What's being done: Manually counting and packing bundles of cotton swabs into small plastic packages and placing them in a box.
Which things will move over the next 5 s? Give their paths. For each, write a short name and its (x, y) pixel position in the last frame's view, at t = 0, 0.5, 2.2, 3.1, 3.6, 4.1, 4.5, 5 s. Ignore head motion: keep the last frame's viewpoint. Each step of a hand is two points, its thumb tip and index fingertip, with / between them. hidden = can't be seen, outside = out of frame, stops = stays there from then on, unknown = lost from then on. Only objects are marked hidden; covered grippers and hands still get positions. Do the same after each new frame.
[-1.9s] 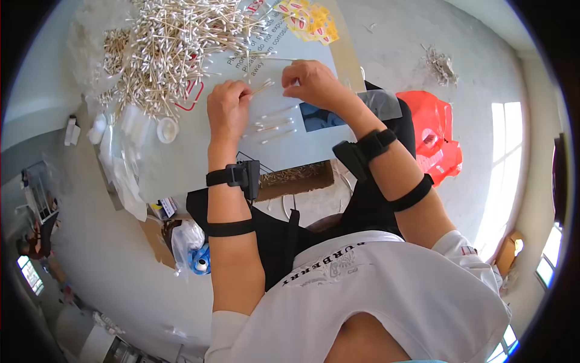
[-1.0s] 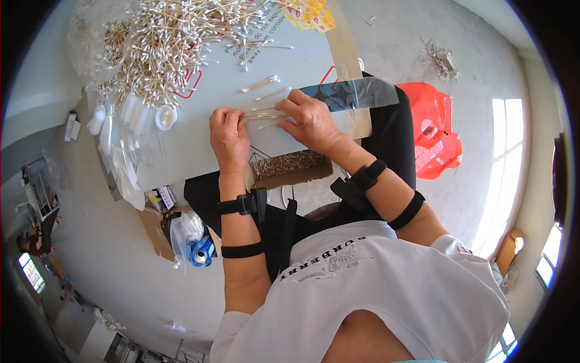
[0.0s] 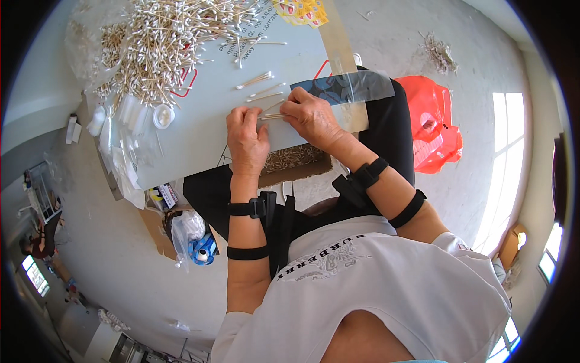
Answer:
left hand: (261, 127)/(260, 111) (265, 127)/(265, 112) (244, 90)/(243, 79) (250, 90)/(257, 85) (254, 83)/(259, 73) (252, 98)/(243, 83) (239, 95)/(240, 84) (235, 94)/(230, 78)
right hand: (288, 118)/(286, 113) (288, 119)/(289, 114) (276, 80)/(274, 75) (278, 61)/(279, 61) (277, 72)/(279, 71) (289, 87)/(284, 71) (281, 84)/(277, 75) (284, 89)/(284, 86)

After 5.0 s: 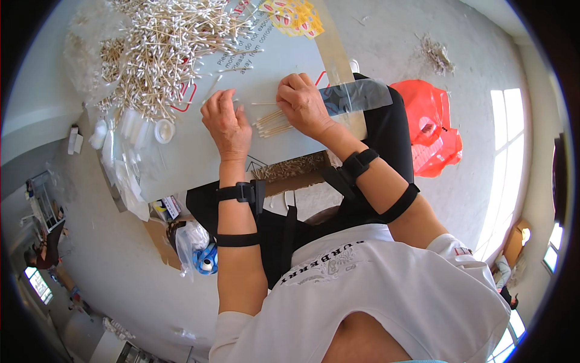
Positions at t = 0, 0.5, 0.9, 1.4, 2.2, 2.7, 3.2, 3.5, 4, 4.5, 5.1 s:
bundle of cotton swabs: (273, 123) (275, 122) (281, 121) (274, 117) (279, 119) (283, 119) (318, 103) (324, 99) (331, 94) (343, 97) (343, 97)
left hand: (234, 107)/(229, 91) (238, 98)/(238, 91) (271, 106)/(258, 81) (249, 112)/(229, 96) (286, 132)/(265, 104) (292, 133)/(270, 105) (331, 123)/(313, 90) (334, 122)/(313, 89) (343, 118)/(323, 84) (341, 105)/(313, 76) (336, 90)/(311, 68)
right hand: (282, 101)/(282, 98) (254, 69)/(251, 62) (276, 79)/(276, 79) (295, 96)/(289, 80) (294, 128)/(282, 107) (291, 128)/(281, 107) (327, 115)/(322, 96) (342, 99)/(348, 96) (343, 96)/(345, 94) (379, 76)/(382, 71) (357, 82)/(352, 94)

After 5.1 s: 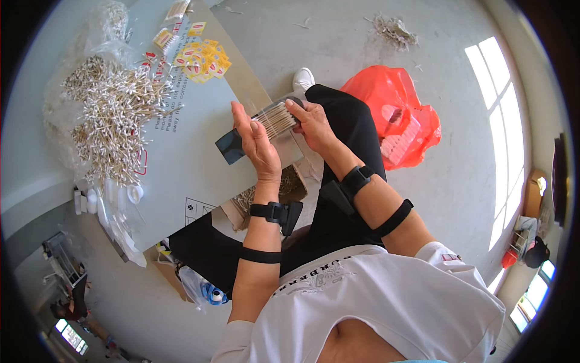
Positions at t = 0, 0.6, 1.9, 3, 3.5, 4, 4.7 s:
yellow paper label: hidden hidden (199, 71) (249, 128) (255, 127) (260, 136) (254, 130)
left hand: (252, 122)/(234, 105) (200, 74)/(187, 64) (206, 75)/(201, 66) (245, 128)/(233, 114) (249, 128)/(237, 112) (253, 132)/(241, 118) (246, 129)/(236, 118)

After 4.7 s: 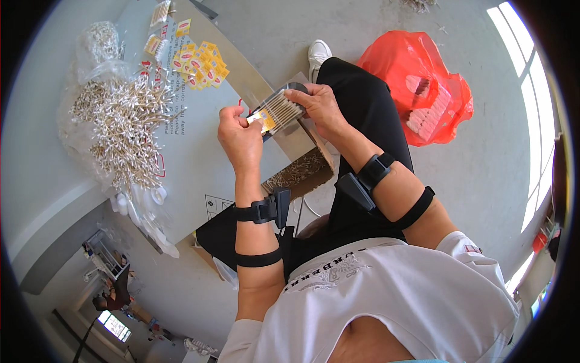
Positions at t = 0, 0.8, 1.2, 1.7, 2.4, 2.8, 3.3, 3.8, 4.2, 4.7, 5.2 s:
yellow paper label: (263, 120) (266, 117) (267, 119) (268, 119) (276, 110) (275, 112) (278, 112) (278, 111) (273, 113) stops
left hand: (254, 120)/(242, 110) (266, 118)/(250, 109) (261, 123)/(242, 112) (262, 121)/(240, 116) (274, 115)/(251, 107) (281, 127)/(241, 113) unknown
right hand: (285, 91)/(284, 98) (285, 91)/(285, 99) (284, 91)/(285, 99) (284, 90)/(285, 99) (285, 92)/(286, 100) (286, 85)/(285, 96) (288, 85)/(291, 99) (284, 86)/(293, 94) (301, 81)/(308, 70) (202, 109)/(201, 105) (204, 120)/(203, 114)

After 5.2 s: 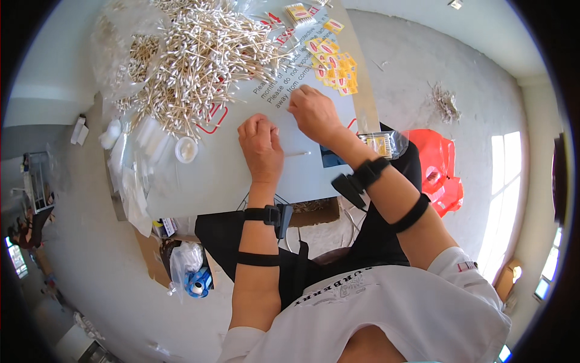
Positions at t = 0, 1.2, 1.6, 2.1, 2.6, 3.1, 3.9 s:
left hand: (277, 132)/(274, 127) (291, 158)/(286, 156) (290, 153)/(278, 129) (300, 149)/(283, 121) (297, 149)/(276, 121) (283, 158)/(272, 139) (308, 168)/(286, 136)
right hand: (291, 109)/(294, 104) (313, 56)/(317, 52) (287, 134)/(289, 131) (276, 66)/(283, 63) (301, 115)/(303, 108) (296, 110)/(301, 106) (296, 119)/(302, 107)

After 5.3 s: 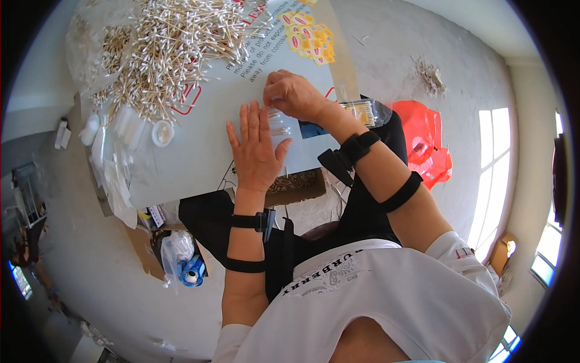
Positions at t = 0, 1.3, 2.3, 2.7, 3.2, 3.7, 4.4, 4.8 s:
bundle of cotton swabs: (276, 125) (274, 132) (272, 130) (270, 131) (276, 136) (264, 134) (277, 124) (277, 121)
left hand: (286, 139)/(263, 106) (280, 148)/(252, 121) (265, 129)/(239, 103) (262, 140)/(245, 114) (259, 124)/(241, 102) (232, 128)/(212, 111) (286, 125)/(267, 94) (287, 128)/(265, 99)
right hand: (273, 103)/(272, 102) (275, 114)/(281, 111) (263, 88)/(266, 90) (289, 120)/(293, 116) (276, 93)/(280, 91) (289, 180)/(286, 170) (275, 93)/(279, 83) (252, 62)/(254, 63)

